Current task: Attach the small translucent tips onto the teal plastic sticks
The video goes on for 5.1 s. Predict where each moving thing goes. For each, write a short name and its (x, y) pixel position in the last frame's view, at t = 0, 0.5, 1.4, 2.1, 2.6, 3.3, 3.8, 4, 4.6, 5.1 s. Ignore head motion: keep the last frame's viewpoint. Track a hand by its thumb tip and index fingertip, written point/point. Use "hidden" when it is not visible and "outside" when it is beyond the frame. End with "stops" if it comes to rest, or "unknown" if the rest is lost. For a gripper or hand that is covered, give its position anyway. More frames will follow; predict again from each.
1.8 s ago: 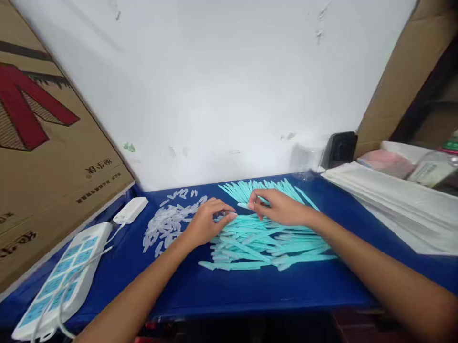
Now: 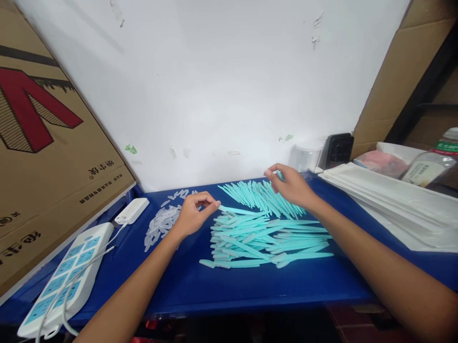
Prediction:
small bunch of teal sticks: hidden hidden hidden hidden (294, 194) (276, 181) (261, 186) (260, 187) (259, 193) (256, 198)
small translucent tip: hidden hidden hidden hidden hidden (193, 195) (206, 200) (208, 200) (226, 203) (230, 208)
left hand: (221, 203)/(216, 211) (225, 210)/(222, 216) (224, 210)/(222, 216) (219, 205)/(214, 212) (210, 199)/(206, 206) (196, 197)/(194, 196) (205, 201)/(206, 202) (207, 201)/(208, 203) (223, 204)/(225, 202) (229, 208)/(230, 206)
right hand: (266, 171)/(268, 178) (299, 152)/(300, 158) (298, 165)/(298, 164) (284, 182)/(295, 188) (282, 194)/(293, 196) (267, 182)/(277, 189) (257, 192)/(259, 197) (256, 196)/(261, 202) (253, 204)/(263, 207) (248, 211)/(269, 203)

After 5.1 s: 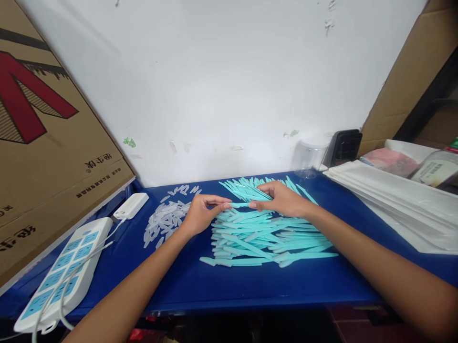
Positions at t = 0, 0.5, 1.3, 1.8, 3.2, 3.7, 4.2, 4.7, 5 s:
small translucent tip: hidden hidden hidden (195, 201) (215, 199) (223, 197) (230, 203) hidden hidden
left hand: (231, 205)/(231, 203) (231, 205)/(231, 203) (202, 198)/(200, 194) (198, 204)/(198, 204) (215, 194)/(217, 194) (221, 195)/(219, 194) (228, 204)/(227, 203) (203, 188)/(205, 187) (200, 200)/(194, 201)
right hand: (251, 209)/(273, 201) (249, 208)/(264, 207) (251, 205)/(258, 204) (254, 202)/(258, 203) (252, 202)/(254, 202) (251, 200)/(255, 202) (248, 204)/(255, 206) (252, 195)/(257, 201) (255, 191)/(258, 196)

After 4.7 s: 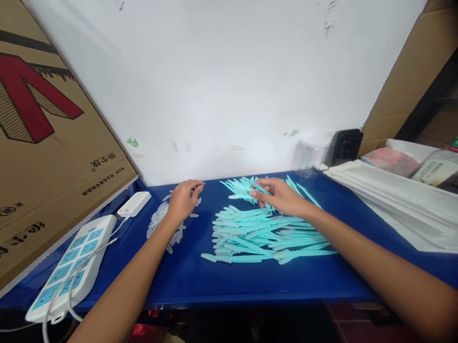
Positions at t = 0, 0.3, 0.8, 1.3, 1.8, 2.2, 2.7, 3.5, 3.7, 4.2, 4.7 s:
small bunch of teal sticks: (258, 190) (261, 187) (260, 189) (259, 195) (257, 201) (257, 202) (254, 203) (254, 208) (254, 205) (254, 197) (253, 195)
small translucent tip: hidden hidden (204, 199) (224, 198) (232, 205) (235, 207) (232, 209) hidden hidden hidden hidden
left hand: (205, 187)/(207, 186) (202, 199)/(196, 199) (203, 201)/(202, 202) (222, 198)/(223, 197) (229, 205)/(228, 204) (233, 206)/(232, 206) (235, 211)/(235, 207) (240, 224)/(242, 217) (238, 218)/(239, 212) (197, 194)/(196, 195) (200, 202)/(196, 204)
right hand: (252, 193)/(257, 199) (255, 190)/(258, 194) (253, 194)/(257, 200) (253, 204)/(258, 209) (250, 212)/(250, 215) (248, 212)/(250, 216) (250, 215)/(256, 220) (252, 220)/(252, 222) (249, 211)/(258, 219) (254, 200)/(250, 206) (253, 197)/(250, 198)

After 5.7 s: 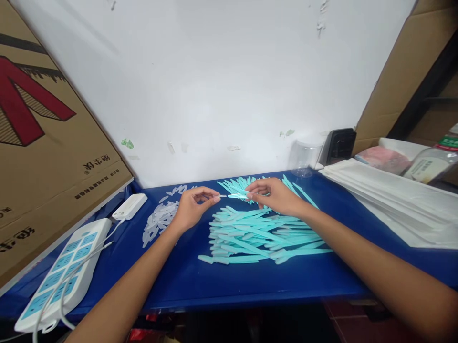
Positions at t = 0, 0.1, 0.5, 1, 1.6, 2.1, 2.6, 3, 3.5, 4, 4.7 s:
small bunch of teal sticks: (247, 193) (247, 194) (245, 196) (244, 201) (247, 195) (247, 198) (246, 198) (244, 200) (243, 200) (243, 201) (241, 206)
small translucent tip: (222, 195) (223, 197) (225, 200) (233, 205) hidden hidden hidden hidden hidden hidden hidden
small translucent tip: hidden hidden hidden hidden hidden (195, 209) (213, 196) (221, 198) (222, 199) (222, 199) (231, 206)
left hand: (220, 199)/(219, 197) (221, 200)/(220, 198) (223, 201)/(222, 201) (229, 208)/(231, 207) (204, 197)/(202, 196) (197, 210)/(192, 212) (213, 199)/(213, 200) (219, 200)/(220, 199) (219, 200)/(220, 199) (218, 200)/(219, 198) (229, 206)/(229, 205)
right hand: (247, 196)/(246, 196) (246, 197)/(245, 196) (246, 199)/(244, 197) (242, 206)/(240, 203) (247, 194)/(247, 194) (247, 197)/(246, 196) (247, 199)/(244, 198) (245, 202)/(243, 202) (245, 202)/(243, 201) (245, 202)/(243, 202) (240, 207)/(238, 209)

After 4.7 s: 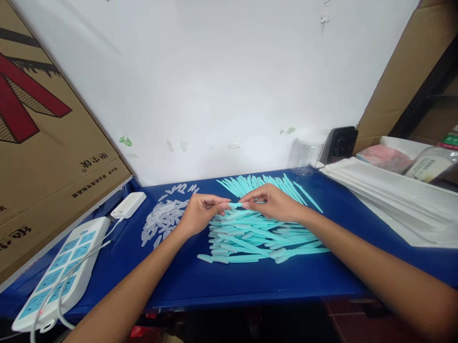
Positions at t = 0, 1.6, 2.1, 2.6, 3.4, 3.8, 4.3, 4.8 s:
handful of translucent tips: hidden hidden hidden (169, 218) (180, 215) (182, 210) (197, 183) (196, 188)
large bunch of teal sticks: hidden hidden hidden (279, 193) (279, 193) (285, 187) (282, 175) (276, 167)
left hand: (229, 205)/(229, 203) (191, 225)/(188, 217) (177, 230)/(175, 219) (179, 240)/(179, 211) (187, 217)/(185, 219) (188, 208)/(184, 214) (204, 174)/(195, 186) (203, 180)/(196, 193)

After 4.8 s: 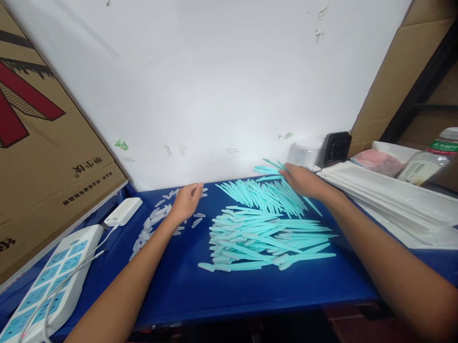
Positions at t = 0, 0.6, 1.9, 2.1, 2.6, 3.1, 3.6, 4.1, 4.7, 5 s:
handful of translucent tips: (195, 193) (205, 194) (211, 196) (210, 197) (207, 203) (209, 205) (210, 205) (211, 205) (211, 203) (215, 204)
large bunch of teal sticks: (278, 171) (250, 179) (247, 183) (247, 184) (244, 184) (242, 184) (246, 181) stops
left hand: (203, 185)/(196, 198) (209, 186)/(205, 200) (214, 186)/(214, 196) (216, 188)/(217, 193) (216, 188)/(222, 189) (218, 190)/(221, 192) (220, 191)/(222, 194) (221, 191)/(223, 194) (219, 188)/(224, 192) (220, 189)/(225, 198)
right hand: (280, 172)/(284, 177) (256, 181)/(262, 190) (252, 185)/(260, 194) stops

